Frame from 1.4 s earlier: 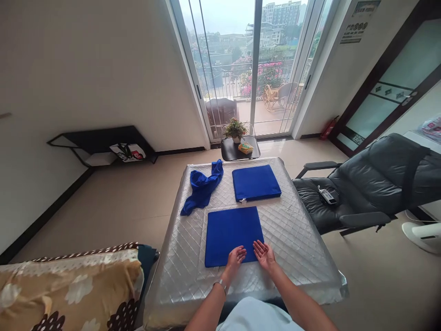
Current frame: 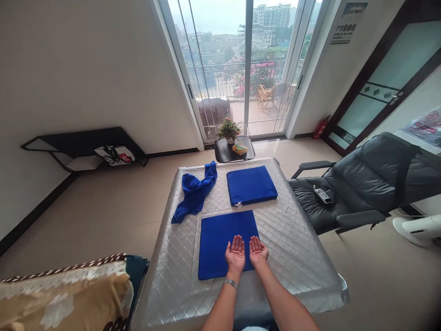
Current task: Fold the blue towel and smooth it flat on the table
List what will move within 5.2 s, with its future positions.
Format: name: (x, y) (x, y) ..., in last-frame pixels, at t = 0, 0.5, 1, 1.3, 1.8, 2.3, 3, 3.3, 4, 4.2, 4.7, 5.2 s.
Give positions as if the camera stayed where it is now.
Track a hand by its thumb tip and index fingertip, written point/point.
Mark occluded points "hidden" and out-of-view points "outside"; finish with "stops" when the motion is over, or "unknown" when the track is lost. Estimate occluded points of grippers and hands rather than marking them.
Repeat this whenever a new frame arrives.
left hand: (230, 243)/(235, 238) (211, 252)/(215, 240) (194, 261)/(196, 249) (200, 255)/(201, 246) (238, 232)/(239, 226) (199, 246)/(198, 237) (222, 229)/(222, 223) (234, 225)/(235, 219) (199, 236)/(197, 229) (198, 235)/(197, 228) (236, 216)/(237, 211) (209, 223)/(209, 216)
right hand: (258, 245)/(257, 238) (259, 246)/(256, 237) (260, 241)/(258, 232) (256, 234)/(254, 226) (256, 233)/(254, 227) (256, 234)/(255, 226) (255, 223)/(253, 218) (255, 223)/(253, 218) (255, 222)/(253, 215) (254, 217)/(253, 211) stops

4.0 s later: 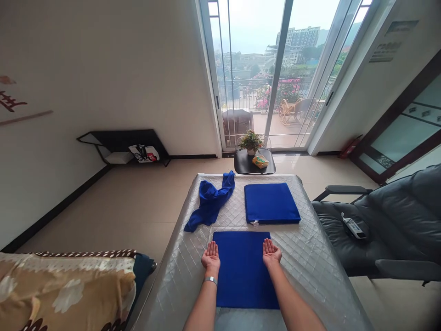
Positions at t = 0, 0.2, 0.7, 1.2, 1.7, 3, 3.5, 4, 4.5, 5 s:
left hand: (209, 251)/(208, 242) (209, 250)/(209, 242) (251, 236)/(253, 230) (221, 238)/(222, 231) (213, 239)/(213, 233) (210, 241)/(210, 234) (210, 242)/(210, 234) (246, 243)/(246, 237) (208, 251)/(208, 244) (237, 254)/(238, 248)
right hand: (272, 247)/(270, 239) (272, 241)/(270, 234) (270, 240)/(269, 234) (270, 240)/(269, 234) (270, 240)/(270, 234) (270, 240)/(269, 234) (271, 244)/(270, 238) (270, 244)/(269, 238) (270, 243)/(269, 237) (273, 257)/(272, 250)

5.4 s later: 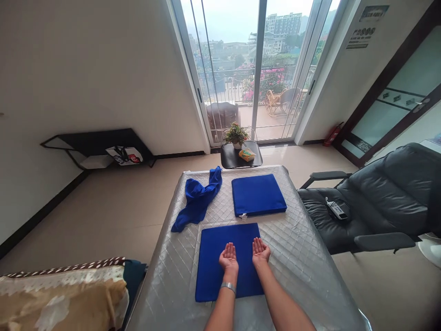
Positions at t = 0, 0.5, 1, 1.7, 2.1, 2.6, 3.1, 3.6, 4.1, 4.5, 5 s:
left hand: (227, 251)/(226, 244) (196, 263)/(195, 255) (235, 229)/(237, 225) (194, 241)/(194, 235) (230, 246)/(232, 239) (225, 252)/(225, 244) (187, 285)/(186, 274) (235, 264)/(237, 258) (186, 294)/(186, 284) (238, 273)/(241, 268) (192, 296)/(194, 287)
right hand: (261, 246)/(260, 239) (260, 233)/(259, 227) (259, 231)/(258, 226) (259, 231)/(258, 225) (261, 236)/(260, 230) (261, 245)/(260, 238) (265, 259)/(263, 250) (264, 264)/(263, 256) (267, 271)/(265, 263) (270, 278)/(267, 271) (272, 279)/(268, 272)

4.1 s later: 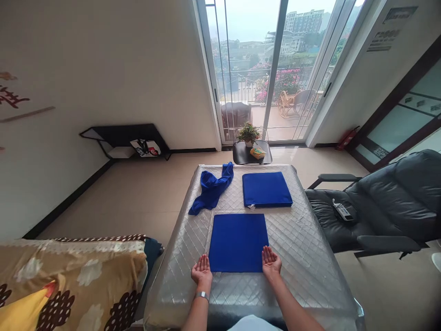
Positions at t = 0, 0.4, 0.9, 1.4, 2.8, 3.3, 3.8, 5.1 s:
blue square towel: (239, 242) (239, 242) (239, 242) (239, 242) (240, 244) (240, 246) (237, 252) (255, 285)
left hand: (200, 264)/(200, 256) (245, 253)/(248, 249) (206, 266)/(207, 260) (205, 264)/(206, 263) (211, 267)/(209, 267) (214, 270)/(210, 272) (203, 266)/(198, 261) (186, 286)/(191, 280)
right hand: (271, 255)/(269, 248) (272, 261)/(271, 256) (275, 262)/(271, 256) (282, 268)/(280, 269) (271, 269)/(272, 268) (269, 272)/(271, 271) (275, 271)/(273, 267) (330, 283)/(327, 277)

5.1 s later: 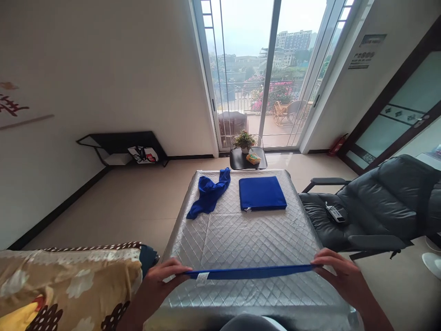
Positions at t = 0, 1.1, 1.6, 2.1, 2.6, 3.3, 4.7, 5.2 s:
blue square towel: (249, 273) (244, 242) (242, 247) (241, 259) (240, 225) (243, 244) stops
left hand: (187, 277)/(191, 272) (219, 263)/(216, 263) (217, 269)/(211, 270) (210, 270)/(206, 270) (203, 213)/(202, 211) (217, 264)/(215, 266) (221, 259)/(220, 257) (257, 251)/(258, 249)
right hand: (314, 269)/(312, 265) (275, 261)/(275, 263) (275, 271)/(273, 271) (277, 271)/(274, 271) (282, 215)/(279, 214) (272, 266)/(271, 267) (263, 254)/(262, 254) (273, 256)/(271, 256)

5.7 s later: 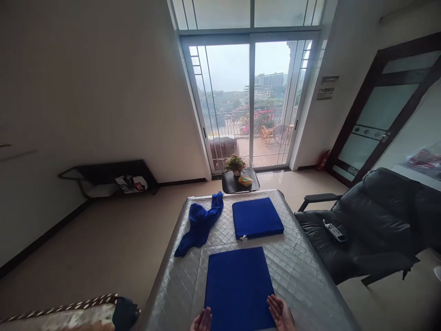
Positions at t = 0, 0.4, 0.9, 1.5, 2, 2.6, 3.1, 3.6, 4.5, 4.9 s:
left hand: (200, 311)/(203, 305) (200, 326)/(200, 322) (259, 294)/(262, 292) (203, 318)/(204, 306) (198, 326)/(198, 312) (235, 291)/(237, 282) (195, 316)/(197, 303) (228, 285)/(231, 277) (195, 299)/(196, 288) (220, 284)/(220, 274)
right hand: (278, 301)/(275, 300) (272, 299)/(269, 294) (276, 303)/(272, 298) (275, 304)/(271, 296) (275, 296)/(270, 288) (273, 292)/(267, 285) (273, 290)/(268, 281) (269, 281)/(266, 271) (270, 279)/(266, 270) (266, 266)/(262, 259)

